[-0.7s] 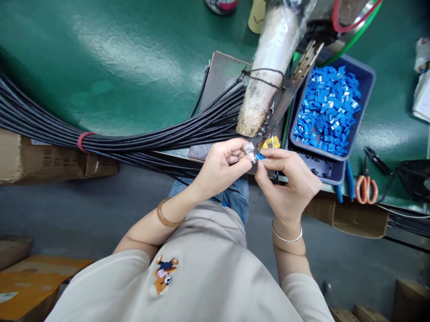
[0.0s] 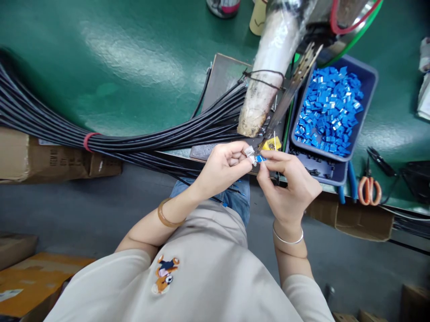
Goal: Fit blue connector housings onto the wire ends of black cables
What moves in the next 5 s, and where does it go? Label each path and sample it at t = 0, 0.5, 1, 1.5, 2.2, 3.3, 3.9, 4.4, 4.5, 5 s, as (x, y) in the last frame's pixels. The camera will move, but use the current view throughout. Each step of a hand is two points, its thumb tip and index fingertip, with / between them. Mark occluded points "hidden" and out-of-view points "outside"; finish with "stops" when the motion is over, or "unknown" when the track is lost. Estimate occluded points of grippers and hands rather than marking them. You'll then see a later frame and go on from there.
black cable: (234, 165) (234, 160) (235, 166) (229, 198) (231, 178) (232, 178) (231, 178) (228, 173) (228, 171) (231, 164)
blue connector housing: (259, 159) (262, 155) (261, 160) (260, 207) (260, 177) (258, 172) (263, 171) (260, 167) (257, 164) (258, 157)
thin silver solder wire: (275, 141) (273, 140) (276, 141) (303, 145) (270, 152) hidden (275, 156) (275, 148) (276, 145) (279, 140)
left hand: (257, 163)/(249, 165) (259, 158)/(253, 158) (260, 165)/(252, 166) (245, 203)/(244, 209) (251, 182)/(248, 185) (251, 179)/(250, 183) (252, 183)/(253, 180) (251, 173)/(247, 177) (251, 171)/(245, 175) (254, 161)/(248, 167)
right hand: (264, 165)/(262, 170) (262, 165)/(260, 167) (263, 169)/(261, 174) (360, 193)/(355, 195) (263, 170)/(267, 176) (259, 173)/(256, 173) (259, 176)/(260, 181) (264, 179)/(265, 180) (260, 177)/(261, 178) (262, 172)/(264, 178)

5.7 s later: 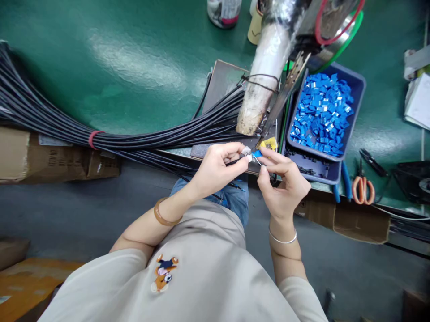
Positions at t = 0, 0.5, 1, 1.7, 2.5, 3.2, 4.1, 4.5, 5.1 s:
black cable: (232, 161) (233, 159) (233, 157) (229, 170) (227, 172) (228, 174) (230, 174) (232, 167) (233, 158)
blue connector housing: (257, 154) (257, 153) (259, 151) (258, 163) (252, 164) (255, 167) (257, 167) (256, 160) (258, 154)
thin silver solder wire: (276, 138) (276, 138) (275, 136) (280, 145) (284, 149) (274, 147) (274, 147) (275, 140) (277, 138)
left hand: (252, 158)/(244, 166) (251, 156)/(245, 166) (250, 154)/(245, 162) (248, 170)/(246, 178) (243, 172)/(244, 174) (247, 174)/(247, 179) (249, 172)/(247, 176) (250, 163)/(247, 168) (255, 158)/(245, 165)
right hand: (260, 169)/(262, 173) (260, 169)/(263, 171) (260, 167)/(262, 169) (264, 178)/(260, 169) (253, 178)/(250, 168) (254, 175)/(251, 174) (279, 174)/(286, 170) (257, 171)/(261, 172) (261, 165)/(265, 168)

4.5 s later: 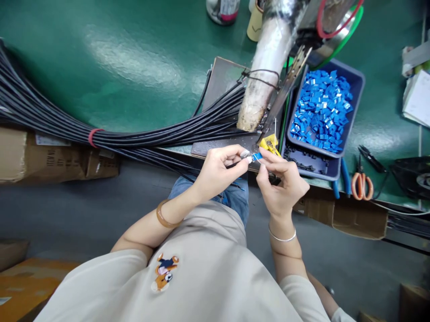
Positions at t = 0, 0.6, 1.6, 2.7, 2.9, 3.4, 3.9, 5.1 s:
black cable: (232, 164) (233, 155) (234, 153) (234, 152) (234, 152) (234, 162) (233, 158) (233, 171)
blue connector housing: (257, 157) (258, 151) (259, 150) (260, 148) (260, 148) (259, 157) (259, 149) (262, 162)
left hand: (251, 160)/(248, 165) (256, 155)/(246, 161) (258, 152)/(247, 157) (260, 151)/(250, 155) (259, 152)/(249, 156) (255, 163)/(249, 166) (252, 155)/(250, 161) (250, 172)/(253, 171)
right hand: (258, 168)/(262, 169) (262, 162)/(266, 165) (262, 163)/(267, 164) (262, 159)/(264, 159) (263, 160)/(264, 162) (262, 164)/(261, 161) (261, 160)/(262, 162) (254, 171)/(253, 171)

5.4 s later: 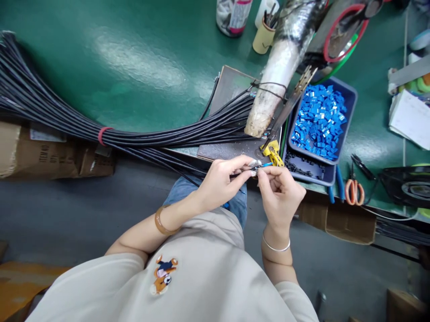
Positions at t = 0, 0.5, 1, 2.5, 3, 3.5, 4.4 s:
black cable: (237, 174) (236, 169) (239, 159) (219, 184) hidden hidden hidden
blue connector housing: (266, 165) (261, 163) (263, 154) (242, 189) hidden hidden hidden
black cable: hidden hidden hidden (225, 148) (225, 172) (235, 166) (239, 170)
thin silver solder wire: (280, 147) (279, 147) (279, 139) hidden (288, 146) (272, 151) (271, 150)
left hand: (255, 173)/(259, 168) (254, 165)/(253, 171) (261, 155)/(254, 164) (237, 148)/(238, 150) (236, 180)/(235, 181) (259, 168)/(249, 167) (260, 174)/(251, 182)
right hand: (259, 172)/(259, 174) (289, 172)/(296, 168) (264, 166)/(268, 168) unknown

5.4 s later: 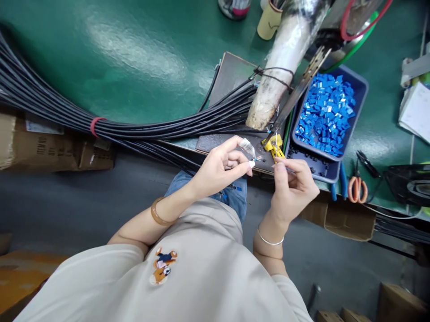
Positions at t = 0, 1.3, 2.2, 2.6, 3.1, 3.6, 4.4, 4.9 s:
thin silver solder wire: (276, 145) (278, 153) (274, 146) (274, 147) (274, 146) (274, 145) (274, 148) (275, 149)
left hand: (257, 166)/(249, 155) (249, 161)/(248, 158) (258, 168)/(259, 167) (257, 167)/(258, 167) (254, 168)/(256, 167) (253, 170)/(255, 164) (257, 168)/(253, 170) (259, 168)/(253, 169)
right hand: (278, 162)/(273, 160) (272, 168)/(270, 174) (269, 166)/(271, 162) (266, 163)/(266, 160) (264, 162)/(264, 158) (263, 165)/(270, 154) (266, 170)/(261, 163) (264, 170)/(261, 162)

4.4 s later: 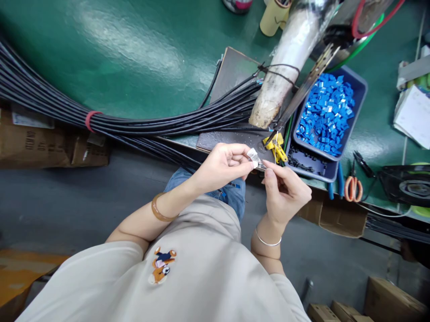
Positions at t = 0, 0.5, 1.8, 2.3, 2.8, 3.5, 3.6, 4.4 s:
black cable: (239, 160) (240, 162) (224, 153) (233, 152) (238, 155) (240, 157) (240, 157) (243, 147)
blue connector housing: hidden hidden hidden hidden (291, 161) (273, 158) (271, 160) (266, 148)
thin silver solder wire: (276, 147) (277, 148) (313, 105) (320, 125) (289, 139) (282, 143) (282, 144) (285, 134)
left hand: (259, 167)/(254, 168) (261, 166)/(255, 168) (246, 156)/(240, 156) (259, 158)/(254, 152) (263, 161)/(255, 159) (260, 162)/(255, 163) (260, 162)/(255, 163) (264, 152)/(257, 157)
right hand: (267, 169)/(263, 162) (265, 169)/(263, 161) (311, 135)/(312, 136) (328, 154)/(337, 164) (288, 163)/(292, 167) (272, 167)/(273, 166) (270, 167)/(272, 168) (268, 161)/(272, 166)

